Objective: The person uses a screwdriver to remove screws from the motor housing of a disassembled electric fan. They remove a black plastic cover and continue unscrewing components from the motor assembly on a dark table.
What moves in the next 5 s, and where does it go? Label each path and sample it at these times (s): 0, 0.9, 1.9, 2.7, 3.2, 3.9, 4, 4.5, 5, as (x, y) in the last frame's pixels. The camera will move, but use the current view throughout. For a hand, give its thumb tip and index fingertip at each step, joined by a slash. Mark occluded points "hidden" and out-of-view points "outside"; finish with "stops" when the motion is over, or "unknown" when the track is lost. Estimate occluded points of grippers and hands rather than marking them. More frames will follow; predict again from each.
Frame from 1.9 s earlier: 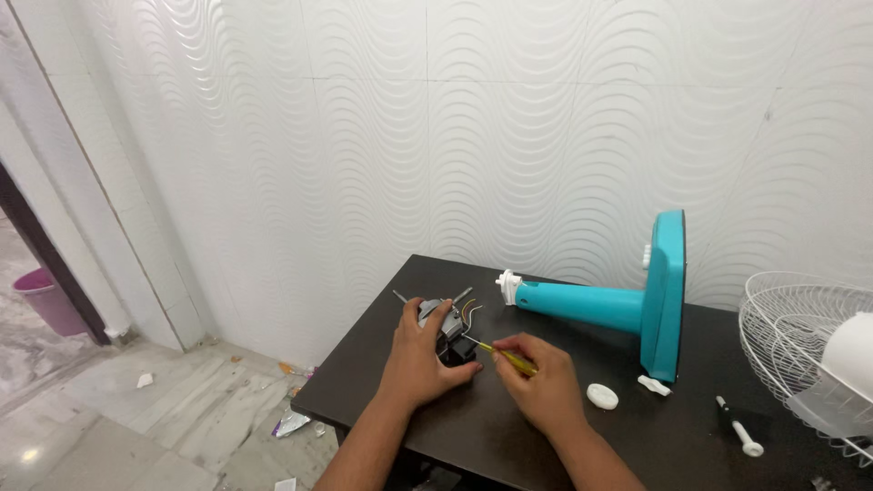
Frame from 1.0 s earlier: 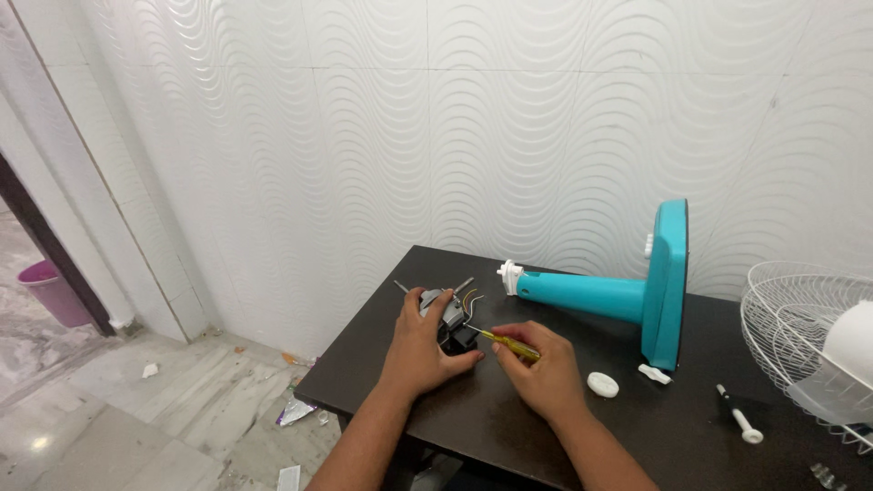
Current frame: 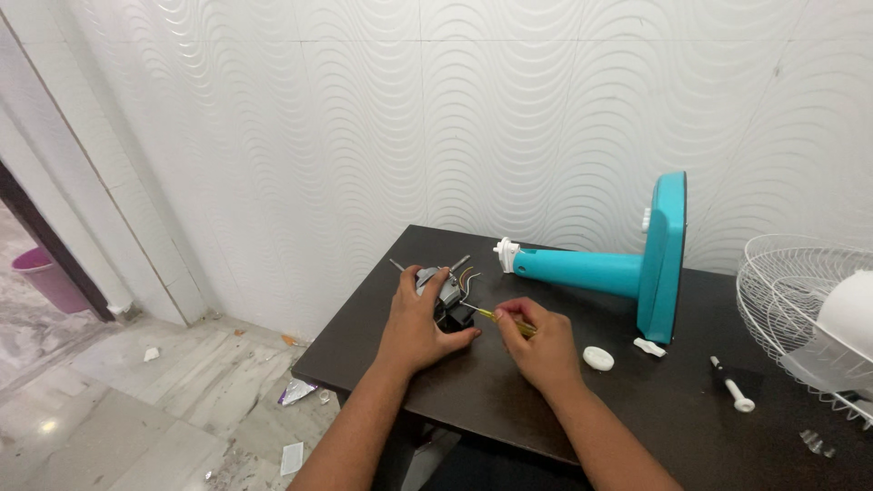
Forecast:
left hand: (475, 336)/(444, 269) (474, 336)/(444, 268) (476, 337)/(424, 261) (473, 336)/(425, 260) (472, 337)/(426, 263) (474, 337)/(426, 261) (475, 339)/(428, 260) (475, 344)/(437, 261) (479, 349)/(455, 269)
right hand: (498, 315)/(500, 313) (492, 320)/(494, 308) (497, 317)/(505, 314) (491, 321)/(500, 312) (492, 326)/(497, 311) (508, 335)/(515, 323) (507, 337)/(514, 325) (491, 320)/(504, 320) (479, 322)/(485, 315)

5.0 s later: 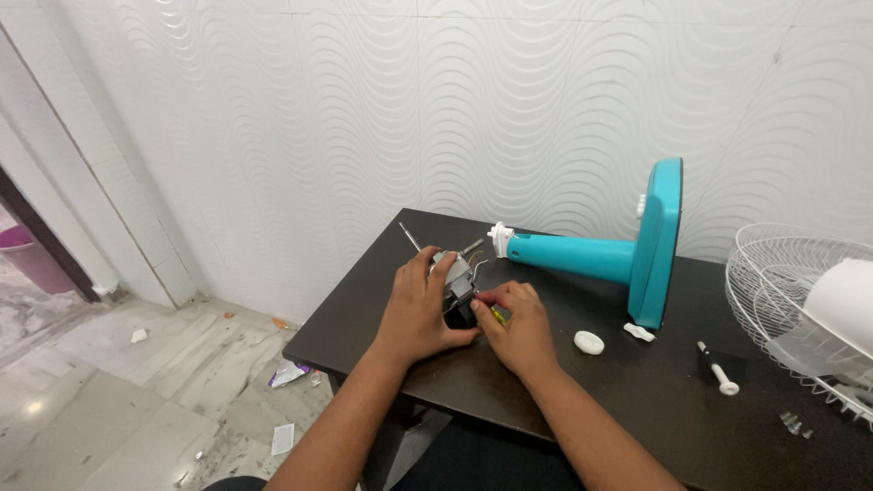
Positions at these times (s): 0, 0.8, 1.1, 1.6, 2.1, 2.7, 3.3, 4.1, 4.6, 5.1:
small metal screw: hidden hidden hidden hidden (476, 299) (486, 300) hidden hidden hidden (825, 436)
right hand: (474, 305)/(480, 298) (477, 307)/(485, 305) (477, 307)/(485, 305) (478, 307)/(486, 305) (478, 308)/(486, 305) (503, 304)/(512, 301) (517, 299)/(518, 286) (791, 447)/(807, 435) (841, 446)/(849, 438) (836, 445)/(843, 436)

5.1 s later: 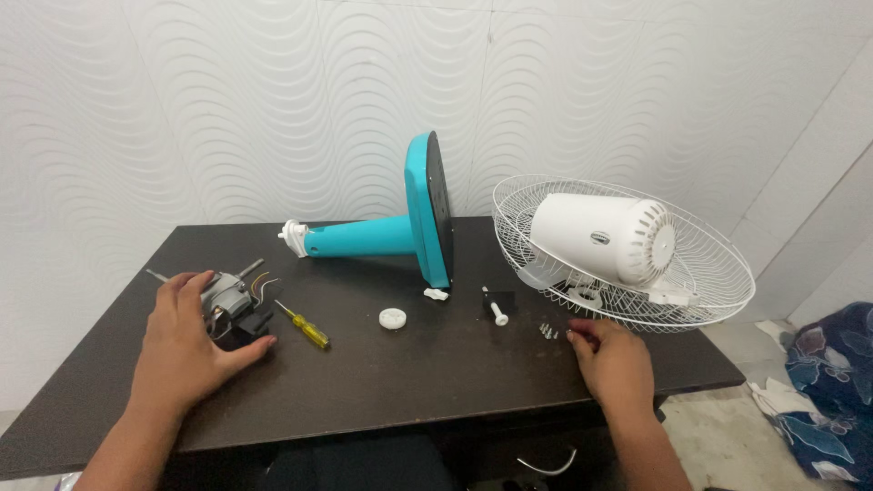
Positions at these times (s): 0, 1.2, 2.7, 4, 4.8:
grey metal fan motor with wires: (232, 307) (230, 306) (205, 306) (203, 297) (207, 298)
yellow-handled screwdriver: (304, 326) (304, 326) (304, 326) (276, 316) (273, 313)
left hand: (269, 345)/(205, 278) (268, 339)/(203, 276) (243, 324)/(179, 281) (198, 302)/(177, 273) (219, 314)/(160, 281)
right hand: (571, 334)/(575, 325) (569, 339)/(566, 328) (276, 317)/(296, 298) (255, 328)/(250, 313) (253, 327)/(247, 308)

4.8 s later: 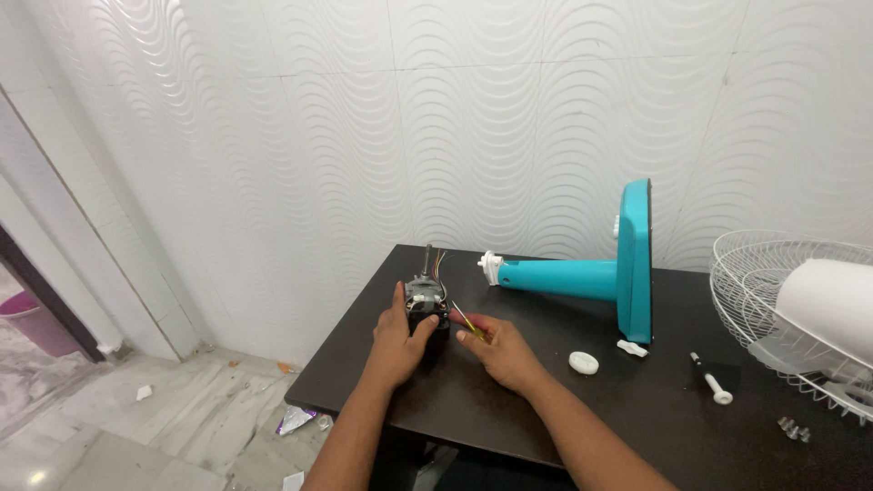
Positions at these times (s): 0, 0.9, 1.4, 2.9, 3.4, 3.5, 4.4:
left hand: (434, 318)/(395, 283) (438, 331)/(398, 285) stops
right hand: (458, 336)/(453, 318) (469, 326)/(469, 323) (476, 321)/(478, 326) (474, 318)/(475, 323) (466, 330)/(474, 322) (467, 329)/(474, 323) (469, 337)/(471, 323)

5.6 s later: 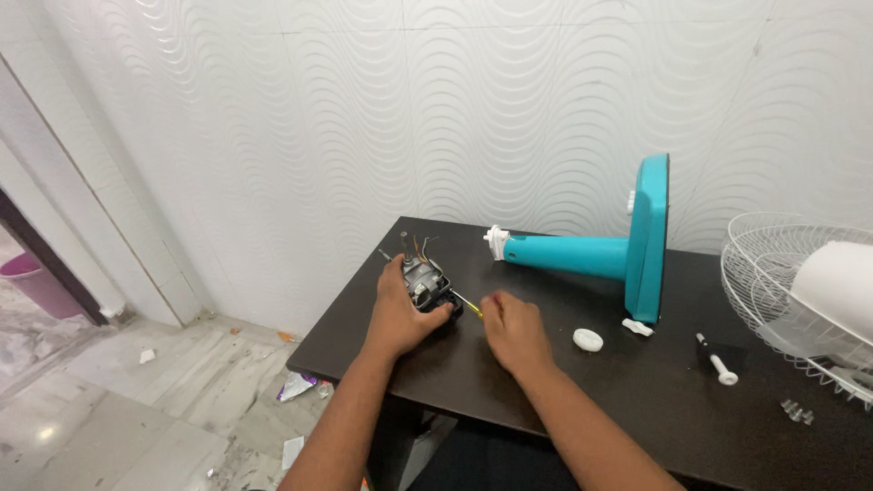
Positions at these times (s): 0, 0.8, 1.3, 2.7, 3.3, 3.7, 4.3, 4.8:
grey metal fan motor with wires: (426, 285) (428, 284) (428, 285) (445, 297) (451, 300) stops
left hand: (449, 307)/(396, 254) (450, 306)/(396, 253) (449, 306)/(397, 254) (460, 324)/(426, 257) (472, 335)/(433, 255) (471, 343)/(429, 252) stops

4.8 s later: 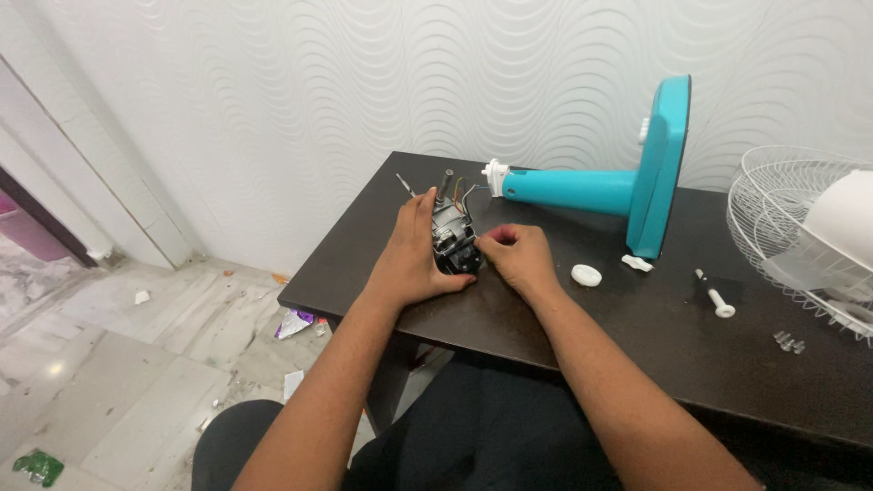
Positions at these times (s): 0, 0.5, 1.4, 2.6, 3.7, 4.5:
grey metal fan motor with wires: (453, 237) (450, 235) (428, 221) stops
left hand: (468, 280)/(429, 186) (468, 283)/(427, 185) (455, 257)/(389, 183) stops
right hand: (479, 241)/(483, 244) (480, 243)/(482, 247) (489, 253)/(501, 245) (489, 230)/(494, 242) (488, 224)/(488, 233) (490, 221)/(493, 237)

